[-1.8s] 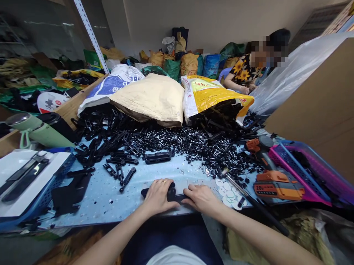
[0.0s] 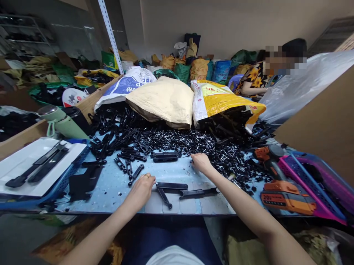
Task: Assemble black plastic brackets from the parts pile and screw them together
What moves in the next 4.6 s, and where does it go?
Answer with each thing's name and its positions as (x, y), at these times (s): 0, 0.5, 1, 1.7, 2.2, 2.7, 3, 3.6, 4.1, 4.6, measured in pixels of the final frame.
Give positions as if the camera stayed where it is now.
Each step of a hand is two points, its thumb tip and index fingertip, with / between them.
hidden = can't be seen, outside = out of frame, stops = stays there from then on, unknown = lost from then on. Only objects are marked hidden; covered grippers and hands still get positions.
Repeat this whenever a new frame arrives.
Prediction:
black plastic folding bracket: (172, 187) (172, 188) (173, 188) (179, 191) (186, 219) (164, 170) (161, 163) stops
black plastic folding bracket: hidden hidden hidden hidden hidden hidden hidden (180, 170) (172, 179) (181, 182)
left hand: (153, 181)/(155, 185) (156, 180)/(158, 185) (158, 184)/(164, 180) (175, 198)/(177, 184) (170, 203)/(180, 216) (168, 173)/(172, 166) (147, 164)/(145, 158) (150, 173)/(151, 166) (160, 181)/(163, 173) (166, 180)/(169, 170)
right hand: (194, 161)/(193, 161) (188, 181)/(187, 182) (188, 187)/(182, 185) (189, 198)/(185, 184) (197, 202)/(184, 206) (164, 134)/(158, 130) (150, 131)/(144, 128) (175, 167)/(176, 157) (170, 180)/(166, 171) (179, 175)/(171, 165)

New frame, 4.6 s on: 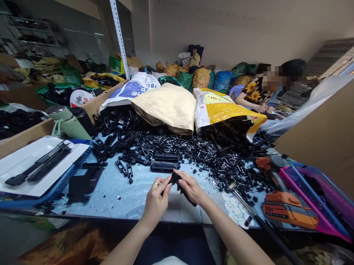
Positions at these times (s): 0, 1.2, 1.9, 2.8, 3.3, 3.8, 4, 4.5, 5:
black plastic folding bracket: (183, 188) (179, 202) (170, 192) (177, 197) (176, 193) (174, 193) (173, 193) (175, 194) (175, 198)
left hand: (168, 185)/(172, 175) (170, 196)/(180, 192) (180, 195)/(185, 187) (191, 207)/(188, 191) (176, 168)/(180, 167) (155, 186)/(160, 188) (157, 187)/(162, 187) (159, 187)/(165, 188) (164, 203)/(160, 209)
right hand: (181, 181)/(174, 170) (226, 145)/(230, 144) (195, 209)/(196, 201) (194, 206)/(197, 202) (201, 169)/(199, 168) (193, 186)/(191, 185) (190, 190)/(187, 190) (192, 204)/(187, 194) (163, 196)/(157, 186)

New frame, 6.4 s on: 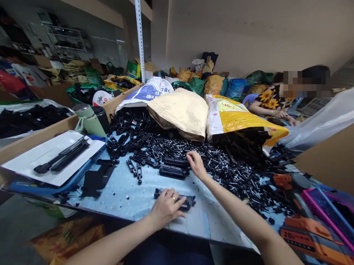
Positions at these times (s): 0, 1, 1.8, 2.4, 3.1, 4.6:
black plastic folding bracket: (176, 199) (171, 181) stops
black plastic folding bracket: hidden hidden (205, 163) (196, 198) (192, 195) (188, 205)
left hand: (187, 212)/(186, 194) (141, 143)/(139, 142) (144, 157)/(142, 153) (157, 190)/(157, 184) (184, 198)/(186, 185) (191, 204)/(195, 197)
right hand: (187, 156)/(185, 156) (174, 135)/(178, 133) (203, 168)/(208, 156) (197, 202)/(192, 190) (195, 199)/(189, 183) (213, 214)/(213, 208)

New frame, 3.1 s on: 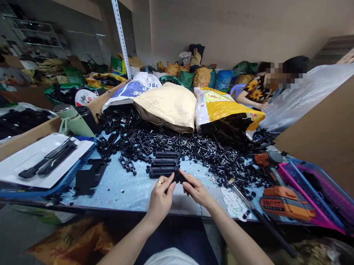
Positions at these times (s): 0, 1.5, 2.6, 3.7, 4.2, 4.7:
black plastic folding bracket: (182, 181) (180, 191) (180, 189) (181, 190) (188, 194) (188, 197)
left hand: (174, 183)/(175, 172) (182, 190)/(186, 184) (190, 158)/(192, 160) (167, 189)/(170, 183) (193, 202)/(192, 188) (185, 196)/(180, 194)
right hand: (183, 184)/(178, 171) (202, 196)/(203, 191) (204, 178)/(203, 176) (197, 188)/(195, 189) (199, 201)/(195, 188) (200, 203)/(205, 198)

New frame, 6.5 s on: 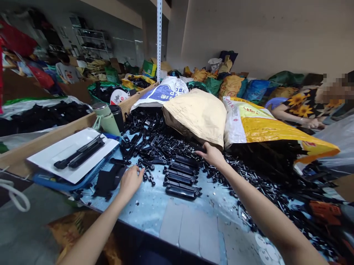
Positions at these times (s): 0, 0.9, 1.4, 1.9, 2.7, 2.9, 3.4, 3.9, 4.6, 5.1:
black plastic folding bracket: (201, 149) (212, 221) (222, 219) (210, 224) (209, 221) (201, 223) (191, 217) (196, 225) (201, 224) (201, 221)
left hand: (143, 169)/(140, 170) (158, 177)/(159, 171) (169, 183)/(167, 178) (200, 210)/(204, 199) (202, 209)/(206, 195) (191, 212)/(188, 195) (190, 218)/(201, 214) (208, 234)/(208, 219) (219, 228)/(218, 208) (213, 182)/(214, 180)
right hand: (199, 151)/(201, 147) (214, 232)/(210, 212) (218, 214)/(213, 200) (212, 207)/(204, 194) (208, 217)/(208, 196) (213, 194)/(209, 181) (266, 165)/(267, 163) (219, 249)/(221, 242) (225, 242)/(223, 233) (235, 198)/(232, 195)

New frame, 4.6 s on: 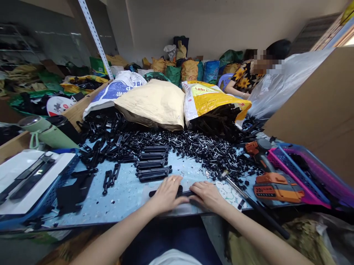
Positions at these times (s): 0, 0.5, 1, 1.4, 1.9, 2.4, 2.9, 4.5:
black plastic folding bracket: (173, 193) (173, 191) (173, 191) (175, 191) (176, 192) (185, 203) (170, 212) (159, 186)
left hand: (184, 189)/(183, 175) (177, 158)/(178, 155) (158, 187)/(158, 186) (162, 193)/(165, 187) (167, 192)/(170, 186) (183, 200)/(177, 201) (159, 198)/(156, 211) (166, 151)/(158, 146)
right hand: (190, 197)/(190, 192) (197, 163)/(196, 162) (197, 164)/(195, 164) (190, 185)/(191, 187) (188, 189)/(188, 192) (198, 207)/(203, 206) (176, 199)/(181, 208) unknown

